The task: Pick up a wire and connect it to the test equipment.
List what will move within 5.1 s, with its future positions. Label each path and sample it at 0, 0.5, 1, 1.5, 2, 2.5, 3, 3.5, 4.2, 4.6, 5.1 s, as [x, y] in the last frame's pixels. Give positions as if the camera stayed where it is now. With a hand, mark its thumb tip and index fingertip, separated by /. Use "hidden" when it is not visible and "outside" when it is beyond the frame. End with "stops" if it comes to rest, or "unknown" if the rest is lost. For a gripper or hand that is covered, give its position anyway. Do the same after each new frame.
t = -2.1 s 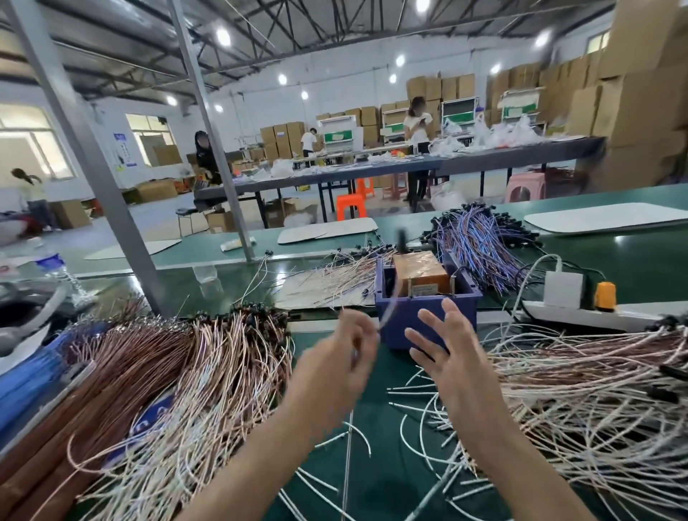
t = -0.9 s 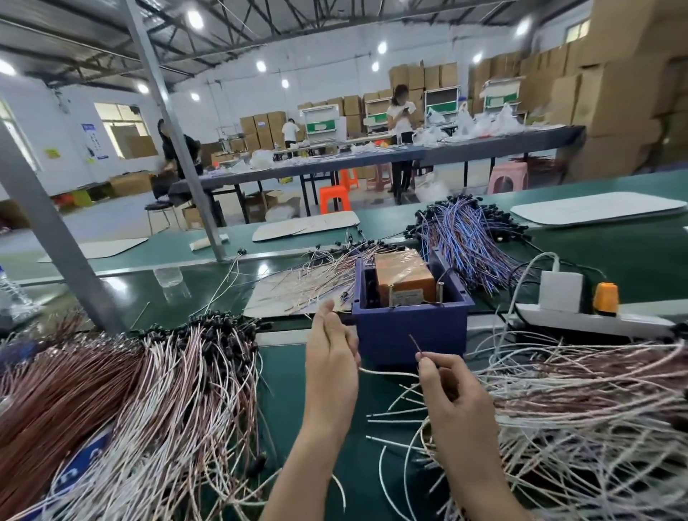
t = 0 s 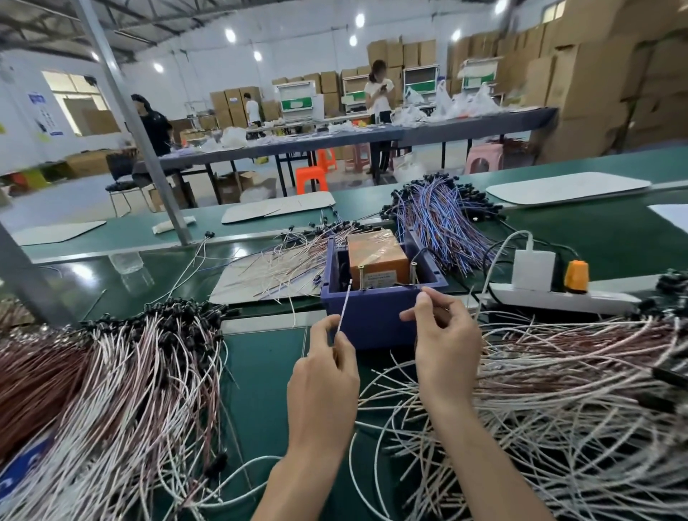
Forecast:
white and brown wire with black bulb socket: [406, 364] [402, 366] [401, 364] [400, 365] [400, 366] [485, 318] hidden hidden hidden hidden hidden
white and brown wire with black bulb socket: hidden hidden hidden hidden hidden hidden hidden hidden [421, 380] [391, 366] [374, 373]
left hand: [343, 334]/[346, 320] [342, 326]/[351, 311] [349, 329]/[360, 314] [351, 330]/[361, 313] [298, 329]/[310, 318] [293, 344]/[299, 335] [218, 345]/[216, 350] [183, 329]/[189, 342] [420, 395]/[423, 361] [379, 366]/[373, 361] [304, 332]/[309, 333]
right hand: [426, 292]/[420, 292] [425, 291]/[418, 289] [424, 292]/[417, 289] [423, 289]/[415, 293] [439, 310]/[430, 297] [605, 264]/[585, 288] [557, 325]/[558, 323] [396, 403]/[384, 368] [480, 314]/[456, 352] [394, 361]/[380, 348] [379, 377]/[370, 366]

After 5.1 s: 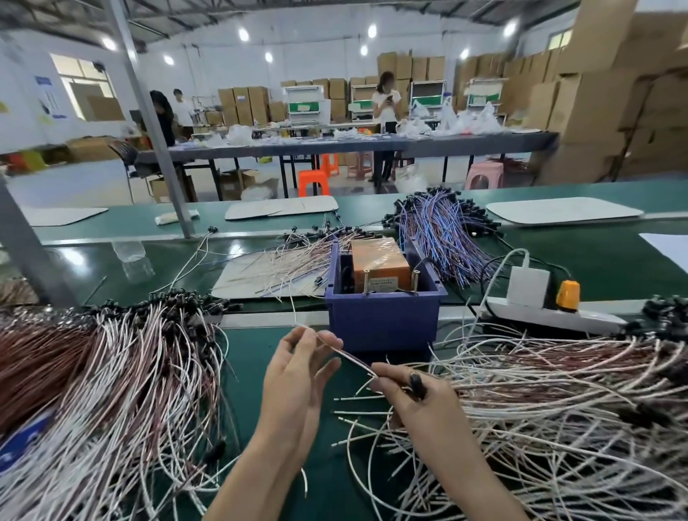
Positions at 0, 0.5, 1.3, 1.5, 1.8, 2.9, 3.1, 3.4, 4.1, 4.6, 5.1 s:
white and brown wire with black bulb socket: [373, 374] [398, 370] [396, 369] [398, 369] [398, 369] [394, 368] [394, 368] [394, 368] [395, 367] [404, 379] [508, 351]
left hand: [309, 330]/[313, 331] [339, 347]/[350, 333] [370, 382]/[372, 343] [372, 384]/[376, 344] [372, 385]/[376, 344] [367, 376]/[383, 349] [355, 371]/[375, 352] [365, 363]/[376, 344] [359, 362]/[368, 342] [289, 342]/[304, 352] [303, 349]/[310, 353]
right hand: [377, 377]/[371, 367] [439, 338]/[452, 320] [426, 326]/[420, 312] [427, 325]/[421, 309] [425, 326]/[418, 311] [424, 326]/[417, 309] [424, 326]/[417, 309] [420, 326]/[414, 310] [424, 324]/[414, 313] [474, 333]/[455, 325] [638, 303]/[641, 287]

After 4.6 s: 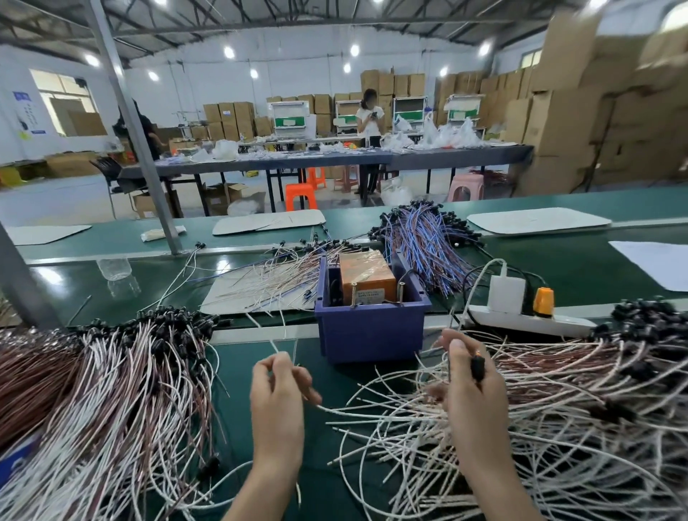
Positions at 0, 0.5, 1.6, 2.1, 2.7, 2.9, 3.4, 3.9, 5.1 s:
white and brown wire with black bulb socket: [392, 387] [489, 356] hidden hidden hidden hidden hidden hidden hidden
white and brown wire with black bulb socket: hidden hidden hidden hidden hidden hidden [401, 368] [370, 343] [384, 376]
left hand: [281, 355]/[295, 364] [294, 361]/[302, 365] [213, 370]/[191, 372] [205, 371]/[181, 365] [192, 377]/[184, 364] [195, 350]/[182, 355] [380, 379]/[382, 376] [329, 329]/[318, 313] [362, 377]/[362, 346]
right hand: [457, 340]/[439, 333] [602, 308]/[604, 293] [381, 388]/[369, 369] [390, 394]/[378, 369] [388, 380]/[375, 354] [388, 377]/[373, 354] [459, 300]/[433, 301] [375, 348]/[361, 341] [409, 330]/[407, 317]

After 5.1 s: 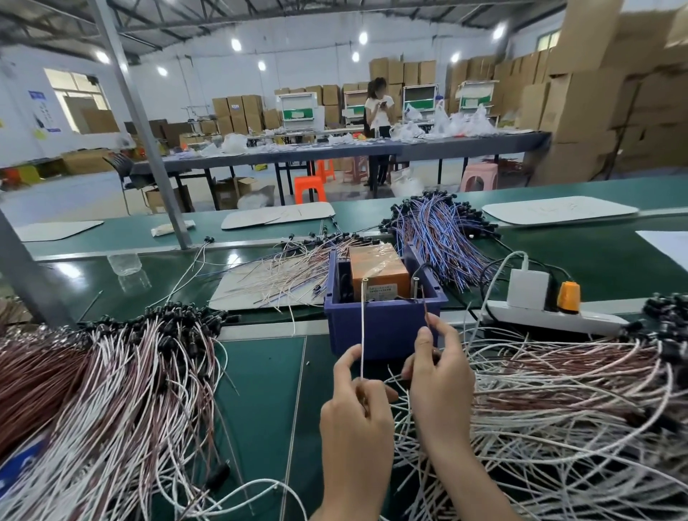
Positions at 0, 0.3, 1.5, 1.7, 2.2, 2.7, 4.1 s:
white and brown wire with black bulb socket: [398, 378] [395, 379] [399, 376] [409, 375] [499, 368] hidden hidden
left hand: [375, 379]/[375, 347] [390, 395]/[384, 349] [388, 387]/[395, 354] [387, 374]/[403, 371] [361, 363]/[369, 386] [275, 344]/[268, 326] [320, 329]/[320, 333]
right hand: [424, 329]/[422, 314] [420, 331]/[416, 313] [423, 333]/[419, 316] [460, 327]/[439, 315] [667, 286]/[626, 280] [493, 325]/[483, 305] [391, 380]/[393, 337]

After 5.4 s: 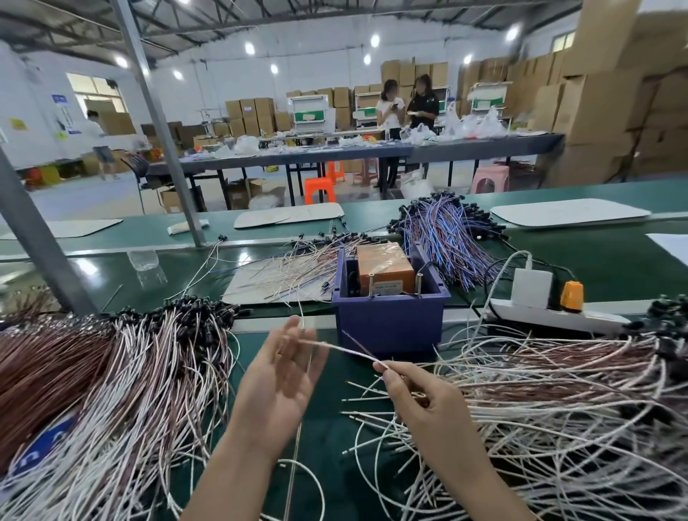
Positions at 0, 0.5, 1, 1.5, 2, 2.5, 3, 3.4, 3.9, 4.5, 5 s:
white and brown wire with black bulb socket: [378, 363] [392, 362] [421, 336] [418, 342] [420, 345] [418, 331] hidden hidden hidden hidden hidden
white and brown wire with black bulb socket: hidden hidden hidden hidden hidden hidden hidden hidden hidden [309, 342] [389, 366]
left hand: [283, 327]/[303, 318] [327, 336]/[338, 331] [354, 332]/[358, 312] [356, 340]/[351, 311] [360, 340]/[355, 311] [321, 342]/[333, 336] [331, 344]/[340, 340] [152, 337]/[143, 341] [161, 351]/[141, 365] [331, 337]/[331, 341] [380, 360]/[379, 349]
right hand: [386, 373]/[372, 362] [415, 348]/[401, 346] [449, 311]/[450, 300] [449, 315]/[444, 306] [448, 320]/[444, 312] [501, 308]/[481, 290] [637, 287]/[648, 276] [395, 398]/[388, 374] [406, 400]/[392, 382] [448, 341]/[428, 322] [408, 386]/[399, 357]

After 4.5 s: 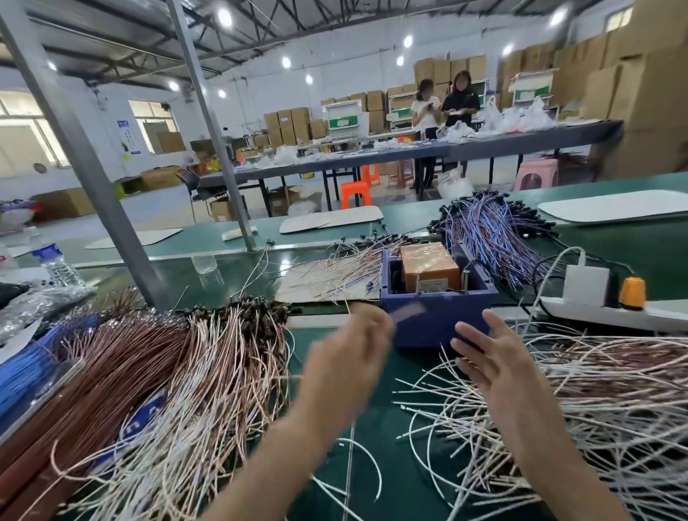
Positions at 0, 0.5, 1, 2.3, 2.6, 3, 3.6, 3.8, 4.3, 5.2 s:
white and brown wire with black bulb socket: [365, 331] [439, 355] [460, 341] [447, 336] [447, 337] [446, 338] [445, 337] [445, 335] [481, 338] hidden
left hand: [386, 326]/[385, 330] [430, 351]/[427, 341] [399, 325]/[413, 329] [395, 324]/[402, 331] [399, 323]/[405, 330] [399, 324]/[405, 329] [397, 324]/[405, 330] [389, 322]/[398, 329] [361, 339]/[351, 328] [354, 318]/[357, 332]
right hand: [496, 333]/[475, 316] [458, 373]/[448, 346] [471, 362]/[462, 360] [478, 334]/[474, 339] [476, 334]/[470, 341] [475, 332]/[468, 342] [475, 332]/[467, 341] [475, 332]/[469, 339] [567, 294]/[545, 304] [445, 387]/[438, 369]

